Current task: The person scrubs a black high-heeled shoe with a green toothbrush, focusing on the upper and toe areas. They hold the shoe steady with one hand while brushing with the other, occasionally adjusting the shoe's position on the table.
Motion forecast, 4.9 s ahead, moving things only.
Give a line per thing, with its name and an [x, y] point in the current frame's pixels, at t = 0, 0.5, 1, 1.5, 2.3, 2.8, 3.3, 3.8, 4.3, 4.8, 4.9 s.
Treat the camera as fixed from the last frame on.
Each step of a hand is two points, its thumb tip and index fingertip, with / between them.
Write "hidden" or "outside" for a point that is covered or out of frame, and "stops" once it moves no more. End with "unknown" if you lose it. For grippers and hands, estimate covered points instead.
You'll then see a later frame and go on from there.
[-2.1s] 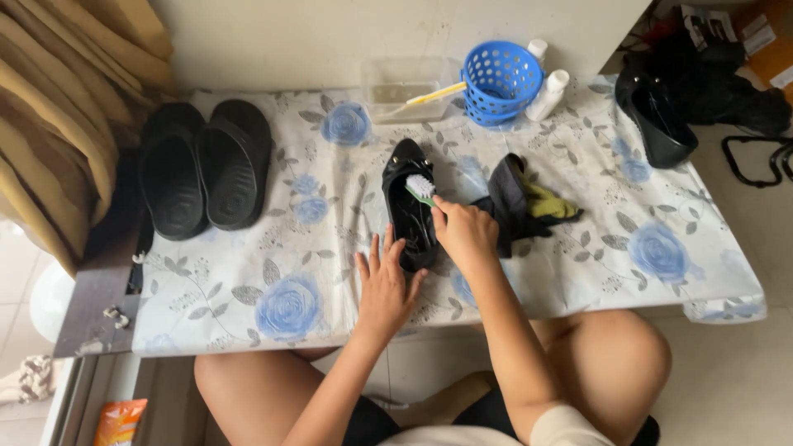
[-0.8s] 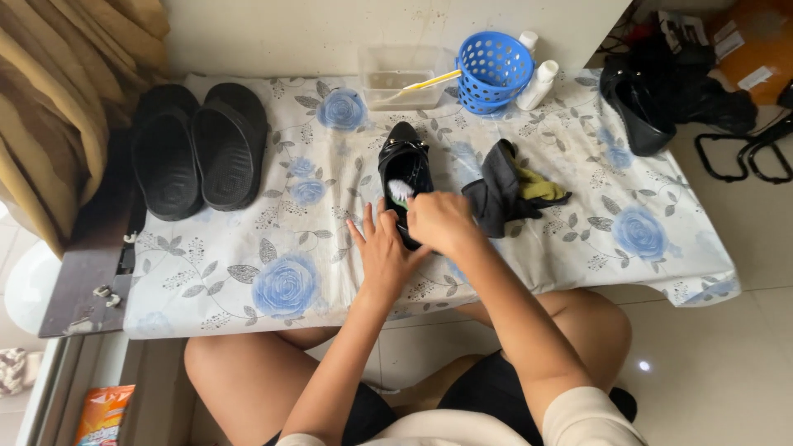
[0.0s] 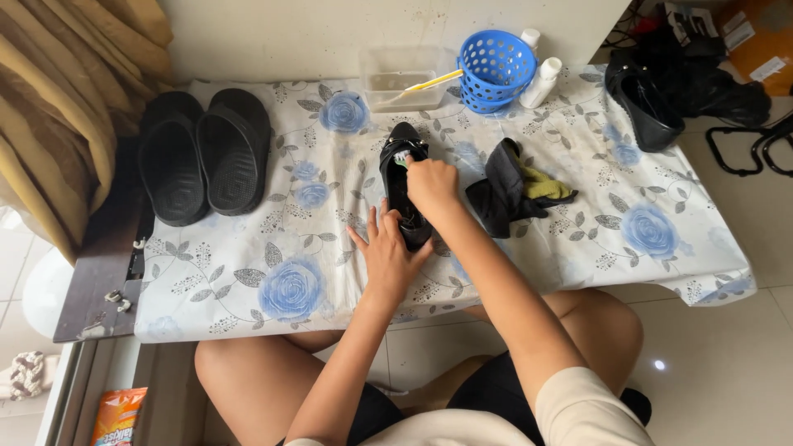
green brush with white bristles: [406, 161] [412, 164] [401, 164] [404, 161] [405, 159] [419, 186] [407, 159] [411, 205] [424, 204] [405, 163] [407, 167]
left hand: [431, 245]/[400, 221] [431, 243]/[399, 221] [429, 242]/[387, 201] [426, 242]/[394, 205] [424, 240]/[390, 204] [424, 245]/[394, 208] [424, 240]/[394, 205] [424, 240]/[390, 200] [427, 244]/[389, 202] [425, 242]/[399, 205] [424, 242]/[400, 206]
right hand: [414, 169]/[418, 167] [414, 166]/[421, 180] [405, 179]/[407, 171] [412, 172]/[414, 162] [407, 163]/[411, 161] [418, 205]/[420, 210] [413, 172]/[413, 155] [425, 211]/[426, 214] [434, 244]/[425, 212] [409, 177]/[406, 166] [413, 185]/[408, 175]

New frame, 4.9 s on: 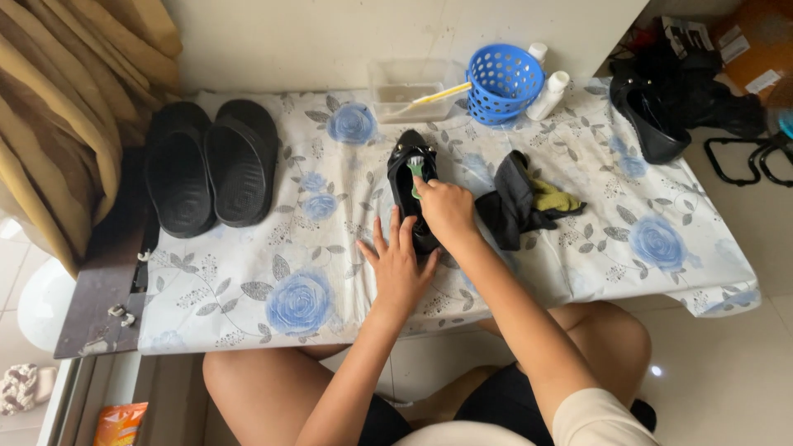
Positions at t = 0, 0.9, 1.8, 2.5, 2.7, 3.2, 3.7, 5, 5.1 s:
green brush with white bristles: [418, 177] [417, 207] [404, 180] [427, 172] [424, 176] [415, 184] [409, 179] [424, 183] [419, 185]
right hand: [424, 196]/[419, 185] [417, 231]/[409, 208] [403, 197]/[401, 184] [429, 186]/[435, 167] [429, 196]/[429, 187] [414, 210]/[426, 183] [409, 206]/[412, 183] [424, 214]/[424, 200] [421, 215]/[429, 199]

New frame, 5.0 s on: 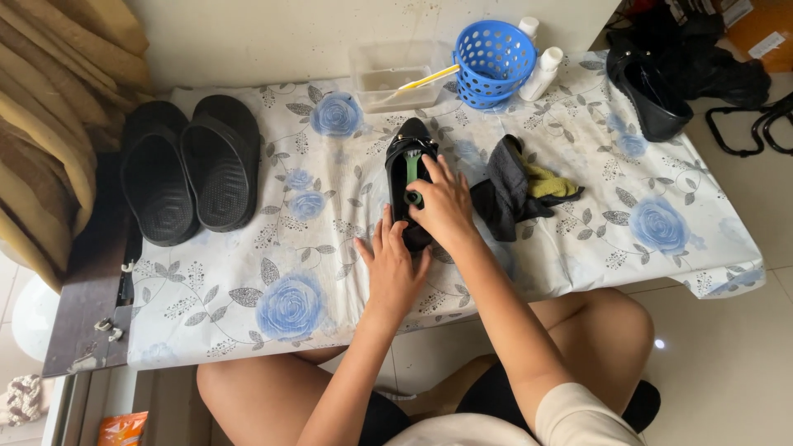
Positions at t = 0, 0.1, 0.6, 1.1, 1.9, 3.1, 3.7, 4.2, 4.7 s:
black high-heeled shoe: [410, 182] [410, 183] [411, 184] [424, 184] [419, 175] [408, 207] [421, 212] [414, 212] [414, 210]
green brush with white bristles: [413, 175] [408, 176] [410, 176] [427, 179] [429, 169] [416, 186] [437, 190] [427, 186] [424, 185]
left hand: [426, 249]/[405, 225] [425, 249]/[405, 225] [425, 252]/[405, 225] [424, 255]/[412, 224] [443, 270]/[419, 249] [426, 267]/[400, 231] [441, 280]/[420, 230] [441, 275]/[413, 248] [444, 274]/[414, 242]
right hand: [413, 207]/[413, 192] [410, 208]/[419, 191] [407, 190]/[424, 182] [421, 212]/[427, 207] [432, 187]/[427, 180] [413, 203]/[411, 193] [434, 209]/[445, 198] [430, 199]/[435, 181] [434, 191]/[440, 181]

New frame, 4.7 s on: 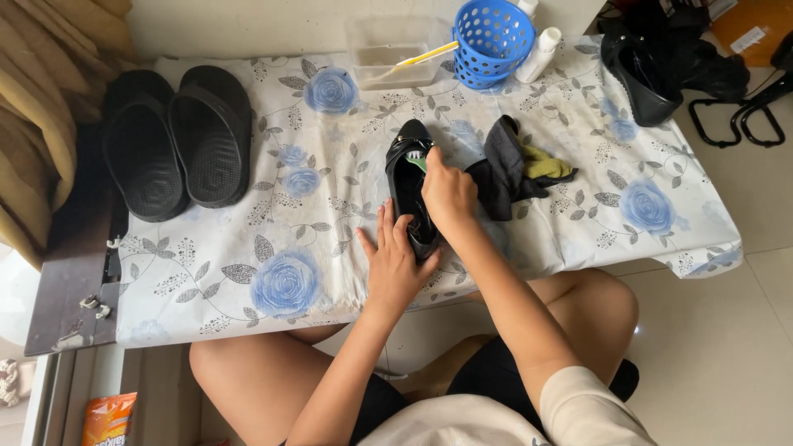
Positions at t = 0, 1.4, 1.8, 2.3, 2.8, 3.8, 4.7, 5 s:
green brush with white bristles: [421, 162] [401, 182] [398, 171] [394, 173] [400, 163] [420, 185] [430, 193] [418, 177]
left hand: [440, 252]/[410, 220] [437, 251]/[403, 219] [435, 240]/[401, 214] [435, 246]/[399, 217] [433, 248]/[400, 221] [434, 247]/[401, 219] [436, 254]/[381, 212] [440, 265]/[386, 206]
right hand: [431, 168]/[436, 159] [402, 200]/[409, 190] [400, 190]/[406, 178] [398, 194]/[397, 177] [404, 179]/[406, 164] [429, 204]/[424, 196] [455, 214]/[442, 195] [429, 193]/[421, 174]

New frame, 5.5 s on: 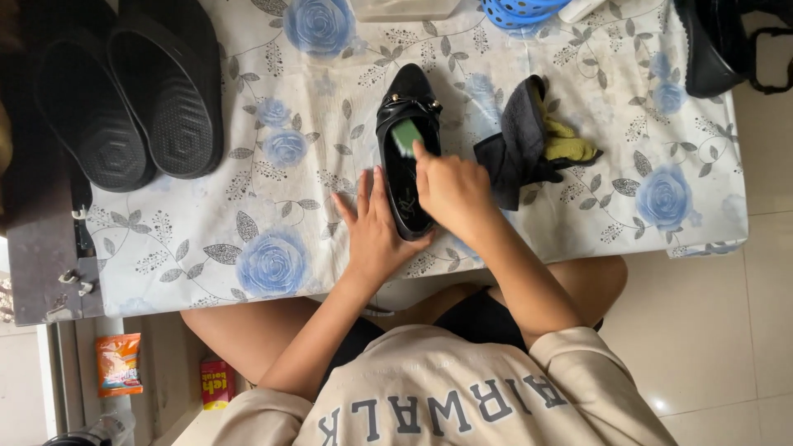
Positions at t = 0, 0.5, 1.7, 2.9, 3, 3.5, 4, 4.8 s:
black high-heeled shoe: [408, 150] [413, 150] [427, 158] [415, 147] [415, 149] [415, 144] [421, 146] [422, 148]
green brush with white bristles: [413, 146] [412, 191] [451, 151] [443, 169] [439, 167] [437, 149] [441, 146] [420, 216]
left hand: [435, 238]/[378, 168] [429, 240]/[382, 169] [428, 248]/[402, 175] [402, 234]/[419, 174] [406, 236]/[420, 175] [424, 239]/[415, 171] [427, 242]/[408, 167] [414, 204]/[395, 142]
right hand: [423, 166]/[419, 152] [426, 213]/[422, 200] [453, 182]/[450, 153] [442, 188]/[441, 166] [439, 185]/[441, 169] [442, 176]/[436, 163] [455, 181]/[443, 144] [445, 240]/[420, 219]

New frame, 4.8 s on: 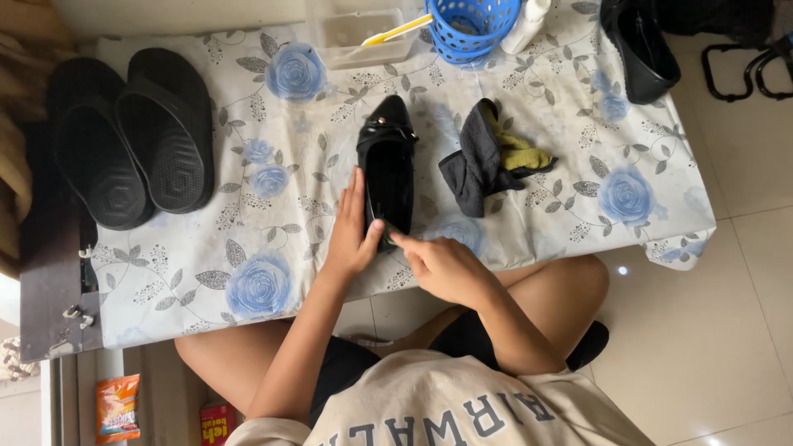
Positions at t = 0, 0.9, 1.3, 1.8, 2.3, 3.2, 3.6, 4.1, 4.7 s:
green brush with white bristles: [390, 232] [379, 180] [375, 164] [394, 229] [424, 178] [393, 161] [398, 158] [391, 183] [393, 172]
left hand: [384, 221]/[362, 168] [401, 242]/[341, 164] [402, 236]/[339, 164] [406, 239]/[349, 168] [407, 236]/[367, 169] stops
right hand: [415, 251]/[392, 235] [395, 208]/[385, 181] [389, 191]/[385, 164] [411, 229]/[405, 232] [438, 185]/[440, 188] [407, 177]/[395, 166] [411, 175]/[400, 167] [400, 198]/[390, 195] [403, 203]/[398, 170]

